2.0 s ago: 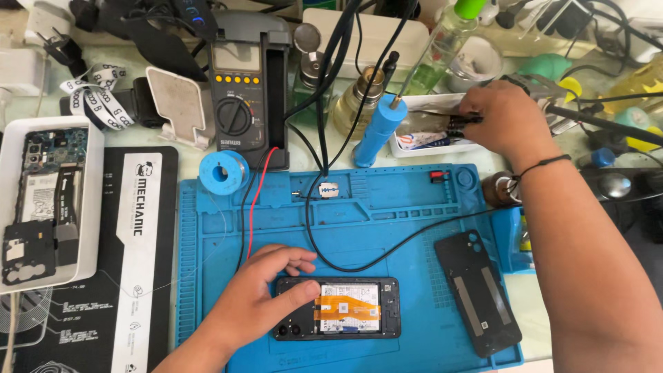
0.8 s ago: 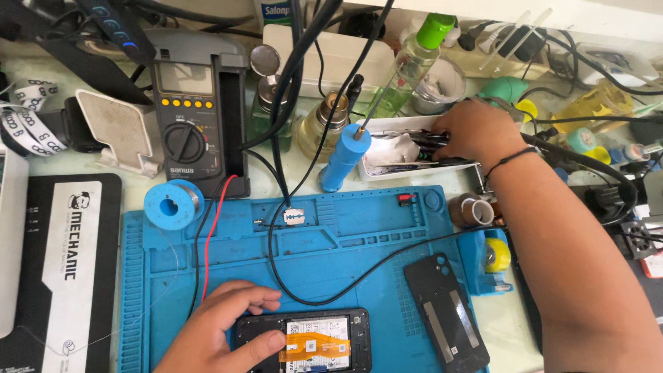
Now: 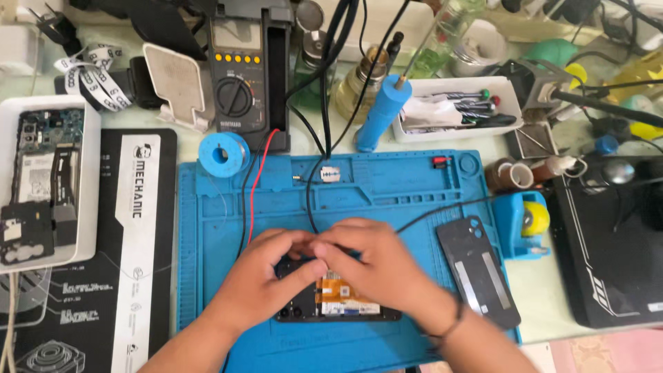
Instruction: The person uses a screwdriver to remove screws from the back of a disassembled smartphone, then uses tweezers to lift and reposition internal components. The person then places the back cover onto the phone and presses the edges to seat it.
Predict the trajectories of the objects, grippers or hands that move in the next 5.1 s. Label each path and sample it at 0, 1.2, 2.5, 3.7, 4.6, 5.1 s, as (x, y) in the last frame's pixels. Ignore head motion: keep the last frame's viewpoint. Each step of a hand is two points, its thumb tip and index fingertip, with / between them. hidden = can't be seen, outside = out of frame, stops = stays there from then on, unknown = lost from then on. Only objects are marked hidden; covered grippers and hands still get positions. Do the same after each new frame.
opened black smartphone: (338, 293) (336, 293) (325, 302) (335, 299) stops
dark gray precision screwdriver: hidden hidden hidden (465, 280) (431, 273) (430, 272)
left hand: (322, 271)/(316, 246) (316, 279)/(310, 249) (303, 302)/(295, 271) (330, 287)/(317, 250) (321, 343)/(327, 269) (320, 344)/(325, 269)
right hand: (316, 252)/(311, 246) (432, 126)/(438, 109) (410, 149)/(401, 146) (464, 279)/(488, 247) (438, 275)/(451, 268) (433, 276)/(451, 269)

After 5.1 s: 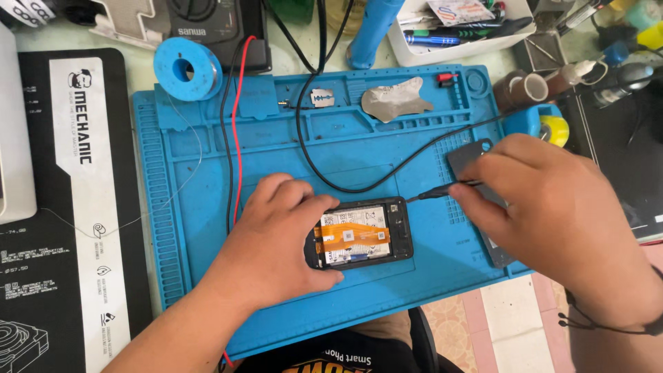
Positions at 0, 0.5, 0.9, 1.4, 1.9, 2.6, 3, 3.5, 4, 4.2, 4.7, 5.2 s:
opened black smartphone: (345, 235) (345, 237) (346, 237) (346, 239) (348, 239) (358, 239) (373, 238) (352, 236) stops
dark gray precision screwdriver: (452, 189) (440, 193) (436, 194) (426, 197) (442, 190) (433, 214) (433, 207) (458, 216) (444, 208) (436, 209) (425, 206) (414, 204)
left hand: (332, 283)/(330, 204) (332, 284)/(329, 205) (333, 285)/(330, 206) (334, 287)/(330, 206) (335, 287)/(333, 207) (355, 236)/(355, 219) (369, 210)/(371, 193) (355, 284)/(347, 204) stops
right hand: (455, 193)/(475, 182) (445, 202)/(490, 194) (444, 204)/(482, 191) (443, 188)/(476, 179) (448, 194)/(439, 159) (450, 218)/(450, 205) (438, 220)/(448, 201) (456, 215)/(471, 207) (442, 208)/(458, 203) (434, 206)/(447, 204) (434, 213)/(463, 198) (427, 221)/(424, 195)

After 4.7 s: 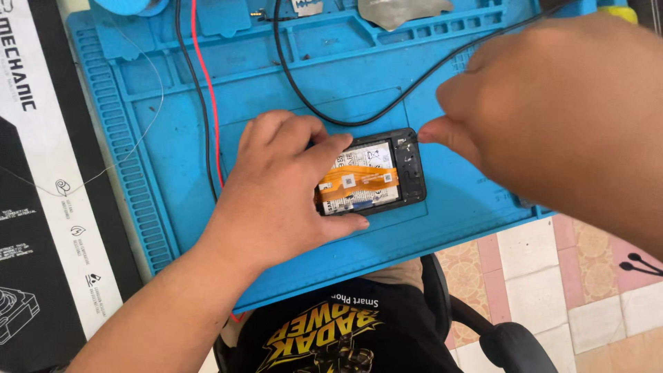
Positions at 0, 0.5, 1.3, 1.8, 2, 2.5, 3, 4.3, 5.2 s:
dark gray precision screwdriver: (436, 134) (423, 132) (442, 126) (484, 128) (467, 141) (462, 133) (481, 172) hidden (446, 195)
left hand: (355, 229)/(343, 142) (359, 228)/(345, 140) (362, 227)/(348, 136) (371, 185)/(360, 127) (365, 192)/(354, 134) (358, 197)/(345, 136) (336, 174)/(328, 121) (341, 184)/(328, 137) (336, 183)/(324, 138)
right hand: (448, 143)/(484, 122) (438, 152)/(436, 120) (458, 143)/(437, 104) (502, 125)/(510, 114) (483, 126)/(488, 147) (481, 126)/(478, 133) (497, 182)/(510, 162) (500, 214)/(442, 201) (463, 215)/(464, 186)

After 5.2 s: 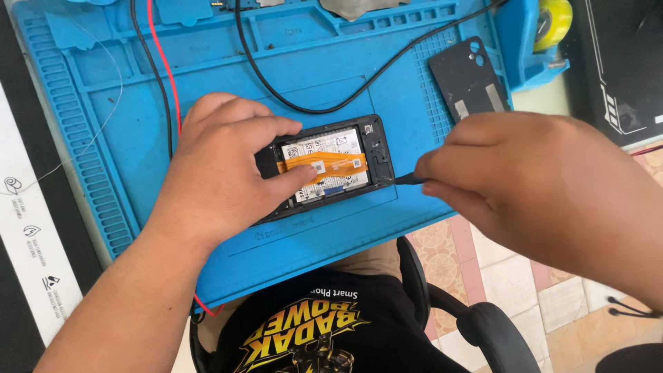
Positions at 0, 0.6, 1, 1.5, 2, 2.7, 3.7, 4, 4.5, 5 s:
dark gray precision screwdriver: (412, 179) (455, 171) (428, 177) (425, 177) (415, 168) (416, 161) (421, 160) (419, 164) (416, 165) (456, 151)
left hand: (308, 175)/(294, 131) (310, 173)/(296, 129) (311, 175)/(297, 132) (319, 177)/(307, 123) (542, 331)/(554, 314) (596, 336)/(611, 317) (596, 344)/(613, 340) (585, 341)/(596, 338) (580, 342)/(575, 333) (506, 337)/(515, 335)
right hand: (429, 197)/(428, 169) (462, 177)/(468, 161) (438, 187)/(465, 181) (446, 199)/(479, 182) (423, 182)/(457, 166) (445, 159)/(498, 154) (434, 147)/(458, 136) (430, 152)/(431, 125) (439, 158)/(446, 132) (466, 150)/(459, 133)

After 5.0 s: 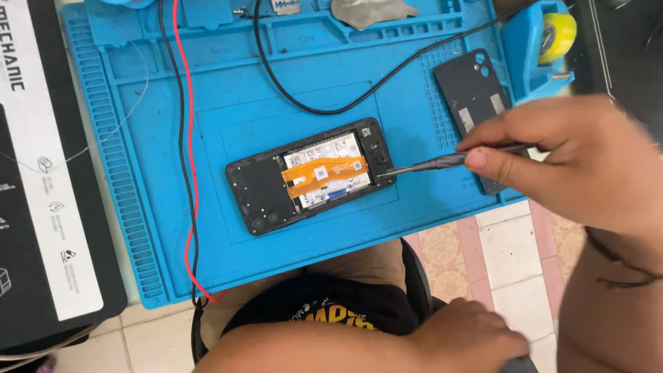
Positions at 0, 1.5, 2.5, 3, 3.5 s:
opened black smartphone: (311, 176) (315, 180) (260, 162) stops
dark gray precision screwdriver: (456, 160) (451, 170) (451, 158) (452, 155) (436, 176)
left hand: (508, 357)/(517, 356) (291, 174)/(281, 130) (385, 190)/(431, 159) (407, 190)/(424, 177) (391, 163)/(422, 125)
right hand: (465, 158)/(460, 142) (461, 166)/(462, 163) (468, 156)/(474, 164) (471, 156)/(470, 169) (457, 161)/(456, 175)

